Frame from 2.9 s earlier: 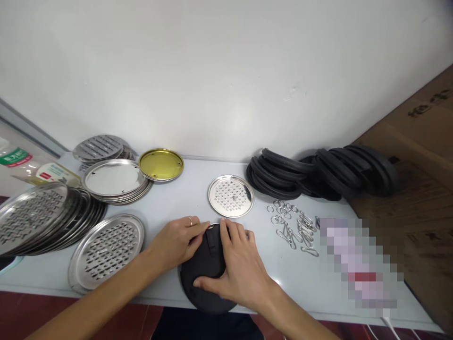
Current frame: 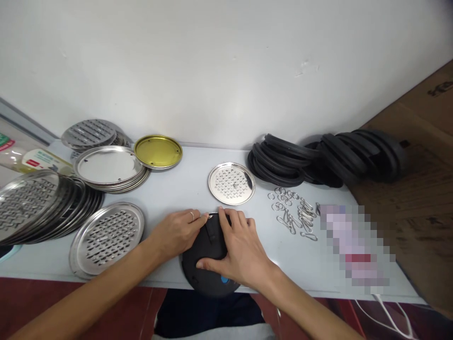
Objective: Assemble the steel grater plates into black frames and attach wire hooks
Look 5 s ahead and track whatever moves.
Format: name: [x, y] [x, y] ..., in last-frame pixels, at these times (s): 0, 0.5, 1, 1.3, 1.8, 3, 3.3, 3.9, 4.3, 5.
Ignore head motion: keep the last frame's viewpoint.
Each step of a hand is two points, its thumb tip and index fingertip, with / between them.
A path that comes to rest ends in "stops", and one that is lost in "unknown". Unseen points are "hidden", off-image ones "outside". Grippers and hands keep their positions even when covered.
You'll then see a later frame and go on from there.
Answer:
black round holder with steel plate: [211, 255] [210, 254] [210, 255] [209, 254] [210, 254] [210, 254] [210, 256] [208, 258] [204, 260] [224, 264]
wire hook: [210, 215] [208, 215] [209, 216] [206, 216] [205, 216] [203, 217] [204, 217] [200, 220] [191, 219] [177, 217]
left hand: [197, 223]/[209, 218] [193, 225]/[208, 219] [196, 224]/[207, 216] [196, 223]/[205, 216] [195, 222]/[204, 217] [193, 222]/[204, 219] [193, 223]/[204, 220] [192, 225]/[204, 220] [175, 224]/[187, 218] [175, 227]/[181, 222]
right hand: [199, 265]/[217, 209] [198, 264]/[209, 211] [198, 263]/[208, 217] [196, 260]/[206, 218] [196, 260]/[205, 219] [195, 253]/[203, 219] [194, 254]/[203, 221] [190, 263]/[201, 224] [194, 321]/[207, 222] [233, 306]/[218, 227]

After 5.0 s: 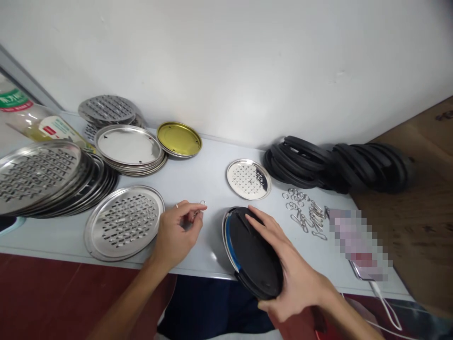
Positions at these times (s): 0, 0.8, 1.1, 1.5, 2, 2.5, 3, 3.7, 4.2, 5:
black round holder with steel plate: [252, 253] [242, 246] [248, 249] [248, 248] [239, 244] stops
wire hook: [202, 204] [227, 220] [228, 217] [226, 213] [228, 212] [229, 208] stops
left hand: [201, 213]/[207, 209] [220, 229]/[228, 231] [223, 224]/[230, 225] [222, 215]/[226, 214] [224, 218]/[230, 213] [225, 216]/[232, 208] [227, 213]/[234, 207] [224, 216]/[235, 206] [226, 215]/[235, 209] [224, 215]/[234, 210]
right hand: [259, 294]/[248, 217] [238, 265]/[239, 209] [235, 216]/[225, 220] [232, 210]/[226, 214] [241, 294]/[243, 211] [238, 290]/[241, 212] stops

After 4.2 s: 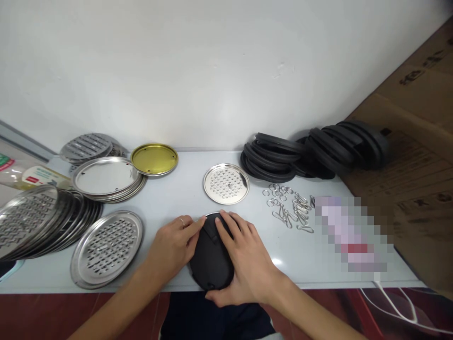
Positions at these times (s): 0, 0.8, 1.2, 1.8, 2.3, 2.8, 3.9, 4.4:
black round holder with steel plate: [213, 252] [213, 253] [212, 252] [212, 253] [210, 251] [216, 252] [233, 253] [257, 220]
wire hook: [205, 217] [206, 218] [201, 221] [197, 223] [195, 211] [194, 174] stops
left hand: [198, 227]/[207, 219] [196, 227]/[208, 219] [192, 232]/[205, 223] [190, 227]/[192, 227] [195, 197]/[193, 211] [186, 242]/[184, 228] [214, 226]/[220, 211] [215, 211]/[220, 187]
right hand: [214, 302]/[215, 219] [212, 300]/[215, 220] [212, 300]/[215, 221] [211, 302]/[215, 220] [207, 300]/[216, 219] [229, 250]/[240, 216] [257, 240]/[245, 233] [285, 235]/[278, 225]

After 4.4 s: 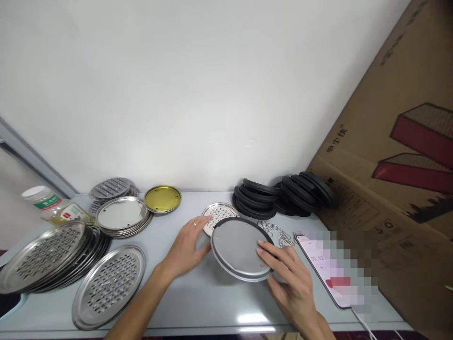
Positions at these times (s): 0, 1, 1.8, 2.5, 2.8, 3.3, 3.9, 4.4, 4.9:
black round holder with steel plate: [242, 248] [213, 205] [211, 200] stops
rimmed steel grater plate: [218, 216] [177, 231] [176, 232] [181, 233] [182, 236] [183, 240] [195, 260] [206, 266] [213, 272]
left hand: [211, 245]/[216, 222] [182, 250]/[180, 253] [183, 251]/[181, 255] [184, 254]/[183, 258] [184, 257]/[182, 261] [184, 261]/[185, 266] [182, 292]/[196, 296] [180, 287]/[195, 288] [123, 191]/[123, 190]
right hand: [266, 265]/[257, 252] [221, 217]/[218, 211] [218, 211]/[220, 202] [234, 197]/[237, 183] [258, 187]/[256, 184] [256, 193]/[252, 186] [241, 212]/[241, 194] [218, 292]/[213, 267] [222, 297]/[221, 272]

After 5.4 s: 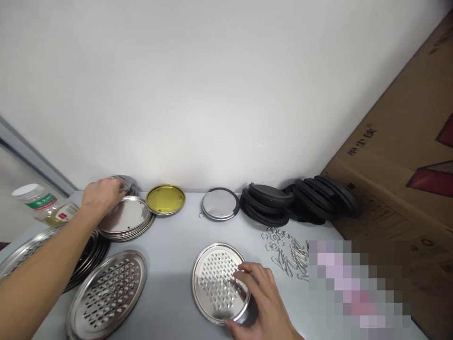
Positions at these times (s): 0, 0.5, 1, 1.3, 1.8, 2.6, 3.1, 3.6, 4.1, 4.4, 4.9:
rimmed steel grater plate: [222, 283] [221, 283] [221, 284] [227, 296] [251, 270] [220, 273] [215, 275] [213, 266] [198, 252] [194, 250] [194, 250]
flat perforated steel disc: [117, 185] [108, 176] [113, 179] [134, 216] [132, 223] [173, 260] [239, 264] [243, 259] [221, 247] [217, 251] [280, 256]
gold metal plate: [166, 199] [166, 199] [166, 199] [166, 199] [166, 199] [166, 199] [166, 199] [169, 202] [172, 206] [171, 207] [214, 244]
left hand: [128, 189]/[121, 188] [112, 175]/[106, 176] [107, 181]/[103, 176] [118, 224]/[120, 219] [120, 232]/[122, 229] [158, 276]/[166, 279] [184, 242]/[191, 232] [168, 215]/[168, 215] [171, 219]/[169, 222] [171, 222]/[166, 225] [202, 267]/[200, 276]
right hand: [232, 316]/[234, 280] [236, 292]/[228, 285] [230, 330]/[228, 311] [246, 334]/[233, 325] [281, 266]/[276, 279] [222, 307]/[216, 296] [257, 274]/[254, 279] [256, 272]/[249, 265] [233, 255]/[228, 253] [230, 260]/[224, 254] [291, 275]/[291, 275]

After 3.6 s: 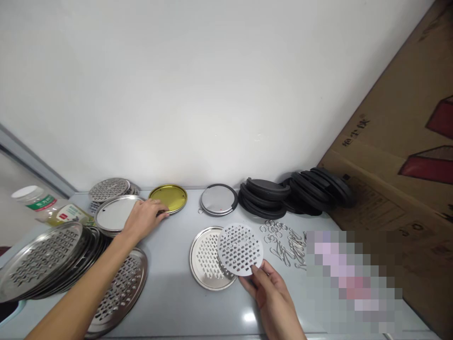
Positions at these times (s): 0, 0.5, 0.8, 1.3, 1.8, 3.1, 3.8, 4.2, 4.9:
rimmed steel grater plate: [212, 258] [196, 244] [192, 240] stops
flat perforated steel disc: [240, 249] [219, 238] [215, 242] [275, 243] [269, 248] [238, 273] [239, 271] [240, 271] [240, 275]
gold metal plate: [168, 199] [171, 203] [170, 204] [211, 237] [248, 283] [241, 278] stops
left hand: [168, 212]/[168, 212] [171, 216]/[169, 218] [171, 219]/[166, 221] [201, 258]/[199, 267] [238, 322]/[234, 305] [219, 297]/[225, 280] [222, 303]/[228, 290] [230, 293]/[232, 255] [229, 296]/[234, 267]
right hand: [253, 262]/[247, 256] [231, 247]/[226, 245] [229, 251]/[223, 246] [287, 263]/[288, 263] [284, 266]/[278, 252] [257, 283]/[254, 260] [258, 286]/[257, 270] [266, 291]/[264, 267] [259, 300]/[256, 274]

